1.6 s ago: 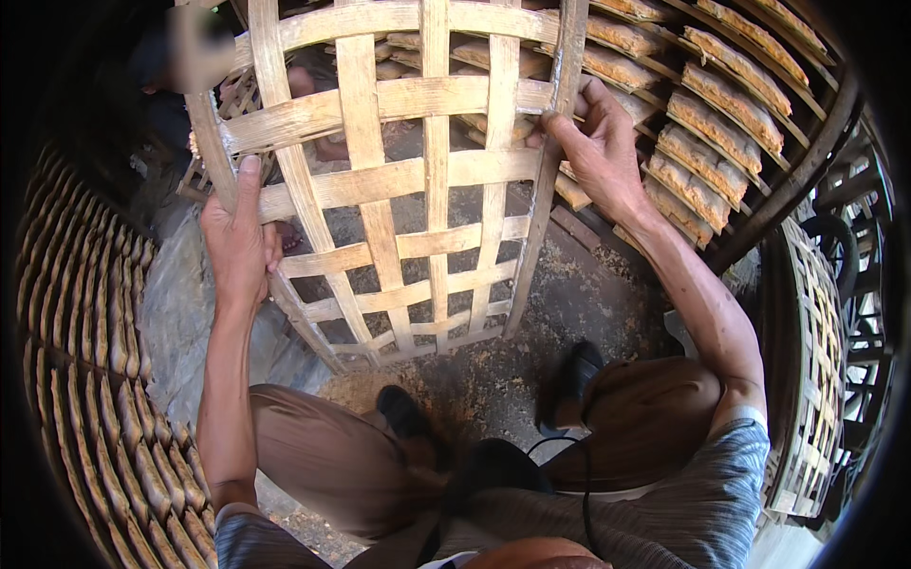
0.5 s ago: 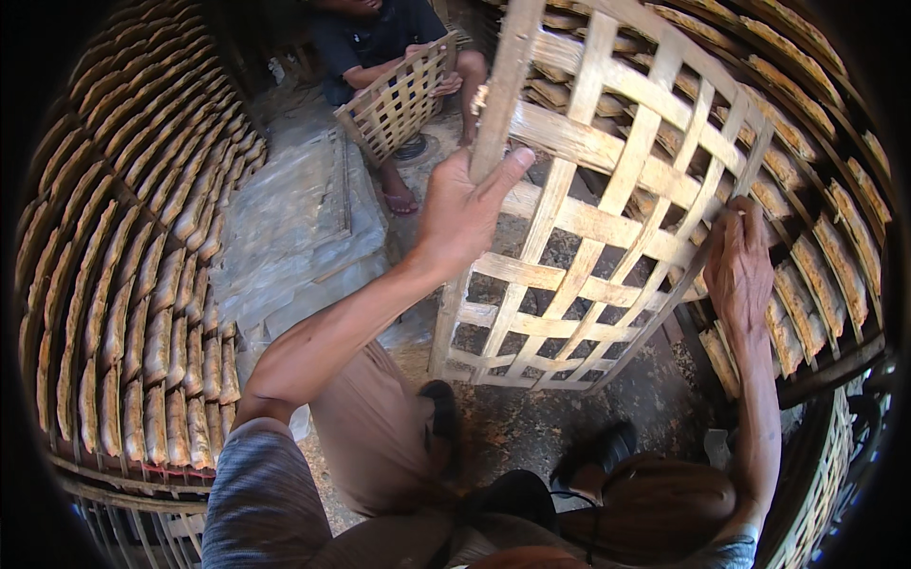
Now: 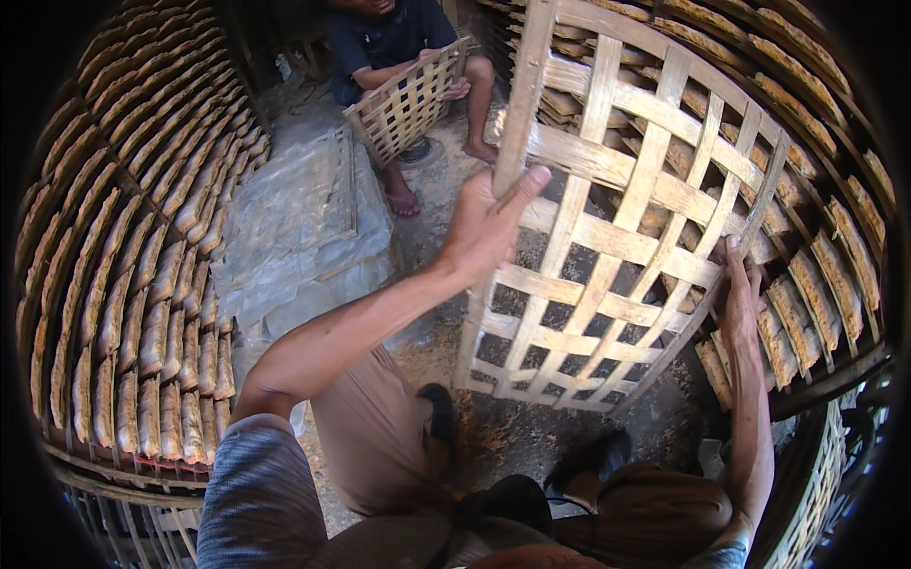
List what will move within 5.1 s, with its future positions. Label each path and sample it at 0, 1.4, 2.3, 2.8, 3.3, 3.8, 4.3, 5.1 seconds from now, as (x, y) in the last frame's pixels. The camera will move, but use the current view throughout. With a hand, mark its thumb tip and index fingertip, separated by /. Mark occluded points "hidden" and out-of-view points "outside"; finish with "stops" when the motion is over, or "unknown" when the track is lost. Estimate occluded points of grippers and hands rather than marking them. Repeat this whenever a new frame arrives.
woven bamboo lattice tray: (615, 239) (608, 284) (562, 301) (561, 299) (552, 297) (562, 302) (562, 302) (574, 313)
left hand: (543, 176)/(536, 198) (519, 159)/(524, 157) (452, 120)/(456, 147) (457, 121)/(461, 146) (459, 124)/(465, 158) (473, 135)/(477, 171) (467, 124)/(469, 159) (512, 160)/(525, 156)
right hand: (735, 239)/(724, 243) (715, 255)/(700, 266) (704, 235)/(690, 244) (697, 255)/(690, 245) (673, 273)/(671, 259) (726, 250)/(717, 236) (765, 223)/(740, 226) (750, 238)/(731, 236)

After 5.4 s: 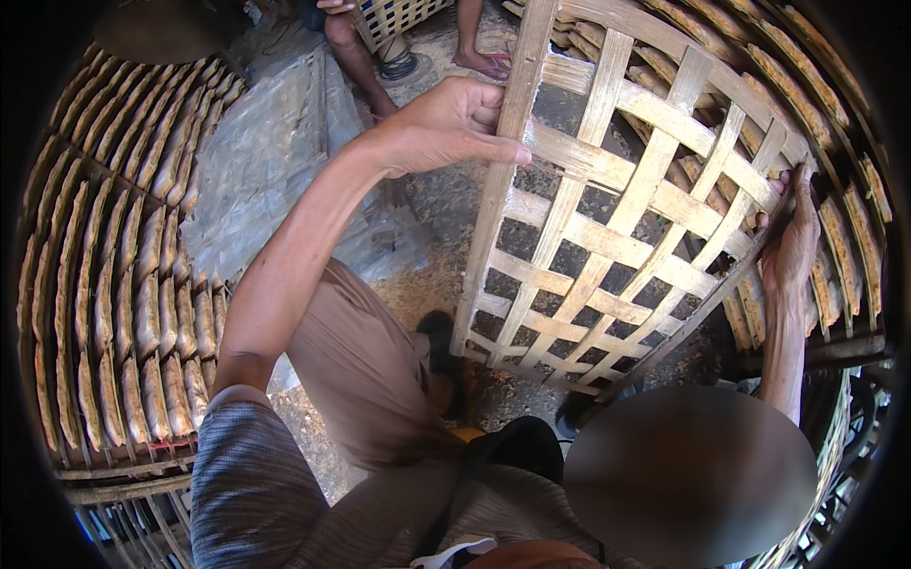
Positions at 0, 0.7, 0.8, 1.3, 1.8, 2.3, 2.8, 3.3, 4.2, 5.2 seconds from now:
woven bamboo lattice tray: (619, 239) (623, 228) (632, 224) (629, 205) (638, 196) (641, 212) (658, 195) (661, 188) (639, 201) (648, 157)
left hand: (528, 147)/(537, 123) (531, 157)/(536, 138) (538, 139)/(540, 116) (509, 79)/(508, 77) (547, 126)/(536, 117) (538, 138)/(540, 114) (495, 165)/(481, 140) (543, 164)/(517, 148) (533, 172)/(533, 146) (532, 128)/(540, 124)
right hand: (804, 174)/(787, 160) (812, 179)/(795, 163) (815, 181)/(799, 166) (819, 183)/(806, 166) (822, 183)/(809, 169) (827, 184)/(816, 172) (831, 202)/(824, 191) (830, 198)/(822, 186) (824, 189)/(815, 176) (787, 188)/(766, 175)

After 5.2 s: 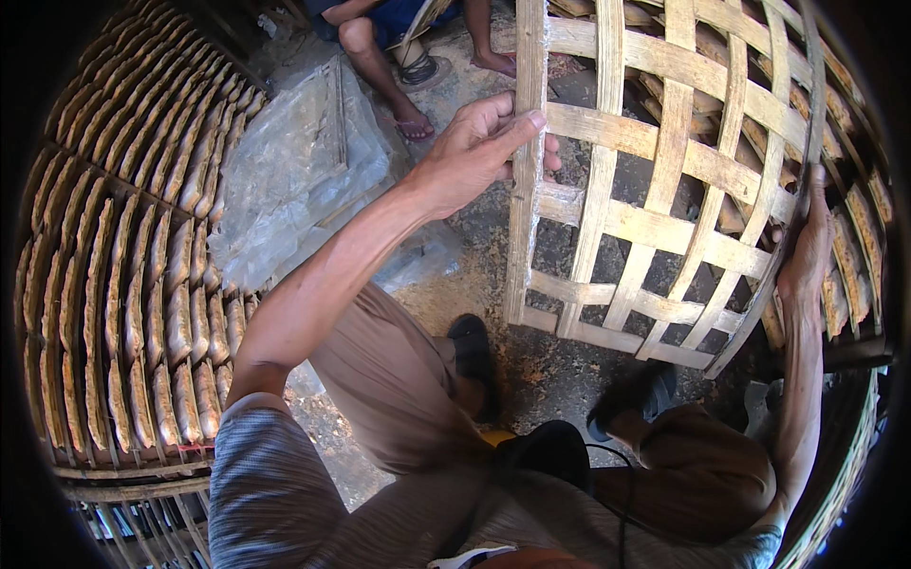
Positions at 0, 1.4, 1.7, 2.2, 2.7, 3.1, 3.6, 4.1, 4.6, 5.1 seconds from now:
woven bamboo lattice tray: (669, 149) (669, 136) (664, 147) (658, 150) (683, 137) (685, 127) (687, 136) (691, 125) (647, 146) (618, 130)
left hand: (546, 126)/(556, 122) (558, 137)/(562, 146) (557, 161)/(550, 167) (549, 159)/(542, 151) (549, 175)/(552, 170) (554, 174)/(540, 150) (540, 215)/(548, 187) (550, 183)/(544, 169) (512, 132)/(521, 140) (483, 100)/(499, 97)
right hand: (815, 176)/(792, 163) (810, 179)/(792, 169) (808, 182)/(790, 170) (806, 183)/(787, 170) (814, 176)/(796, 164) (813, 184)/(795, 169) (816, 186)/(802, 170) (806, 190)/(787, 178) (786, 186)/(763, 195) (774, 183)/(755, 187)

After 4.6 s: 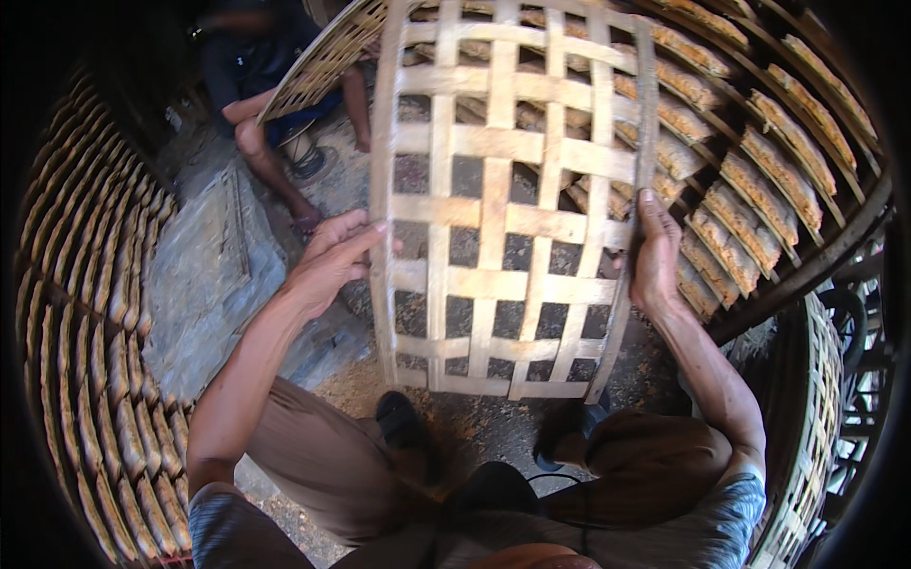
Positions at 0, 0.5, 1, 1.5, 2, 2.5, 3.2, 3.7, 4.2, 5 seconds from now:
woven bamboo lattice tray: (501, 206) (470, 201) (465, 237) (528, 247) (516, 255) (460, 327) (447, 331) (439, 319) (439, 317) (451, 316)
left hand: (381, 225)/(393, 228) (354, 201)/(369, 194) (325, 174)/(347, 172) (460, 270)/(455, 263) (572, 560)/(609, 512) (371, 164)/(391, 170) (401, 179)/(410, 193) (387, 176)/(390, 190) (387, 175)/(391, 188) (387, 179)/(391, 202)
right hand: (645, 193)/(625, 210) (628, 197)/(612, 207) (615, 213)/(601, 224) (612, 204)/(608, 224) (597, 207)/(594, 225) (573, 227)/(574, 248) (534, 281)/(529, 265) (518, 256)/(509, 247) (505, 279)/(513, 268) (515, 257)/(507, 238)

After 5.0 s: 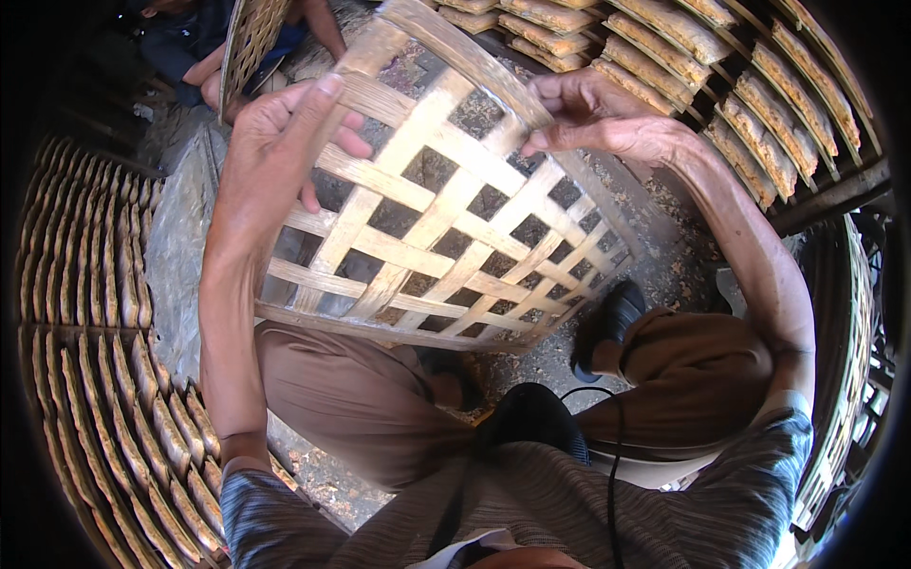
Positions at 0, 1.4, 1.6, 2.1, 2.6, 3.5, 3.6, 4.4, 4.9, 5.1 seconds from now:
woven bamboo lattice tray: (455, 228) (439, 224) (436, 225) (432, 254) (454, 219) (447, 200) (447, 201) (459, 177) (447, 170) (455, 161)
left hand: (339, 78)/(357, 107) (327, 82)/(354, 105) (332, 84)/(365, 112) (417, 129)/(412, 160) (290, 72)/(323, 102) (255, 77)/(292, 101) (252, 76)/(288, 100) (221, 83)/(248, 104) (217, 89)/(242, 107) (237, 92)/(261, 107)
right hand: (525, 145)/(511, 124) (530, 140)/(521, 116) (528, 144)/(507, 101) (518, 86)/(500, 70) (533, 120)/(517, 108) (566, 120)/(553, 109) (571, 118)/(558, 110) (608, 135)/(602, 127) (632, 133)/(629, 122) (644, 111)/(654, 114)

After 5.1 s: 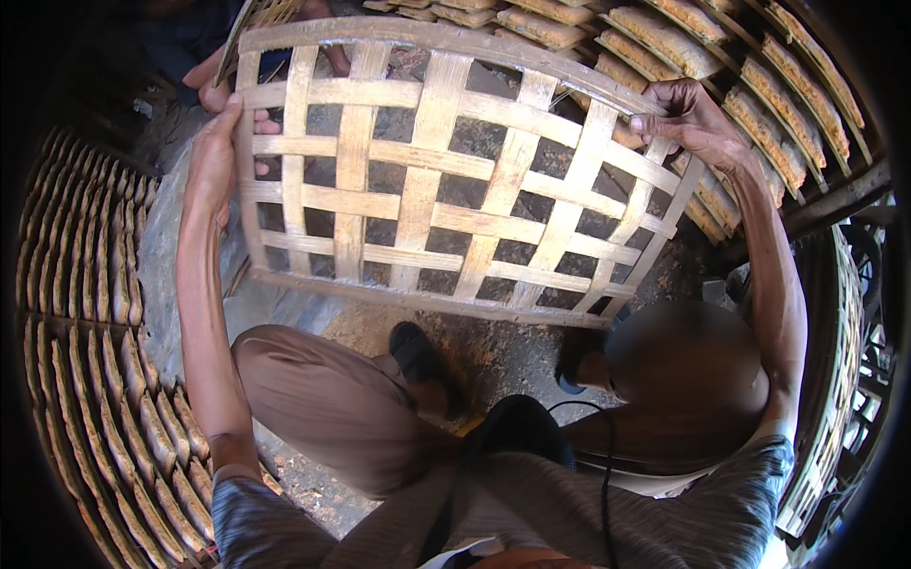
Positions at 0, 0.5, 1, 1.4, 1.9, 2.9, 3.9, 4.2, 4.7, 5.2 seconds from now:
woven bamboo lattice tray: (444, 171) (507, 225) (500, 236) (495, 212) (469, 188) (444, 171) (452, 163) (442, 156) (464, 165) (450, 169)
left hand: (238, 96)/(261, 112) (487, 146)/(483, 101) (491, 178)/(476, 174) (471, 160)/(459, 155) (425, 106)/(427, 111) (390, 82)/(400, 85) (412, 97)/(410, 110) (359, 74)/(374, 91) (420, 93)/(415, 110) (394, 94)/(396, 113)
right hand: (629, 124)/(639, 127) (604, 153)/(620, 145) (589, 107)/(594, 72) (604, 114)/(599, 74) (525, 35)/(521, 30) (468, 65)/(465, 76) (464, 50)/(453, 67) (467, 88)/(475, 111) (451, 44)/(439, 55) (450, 120)/(465, 148)

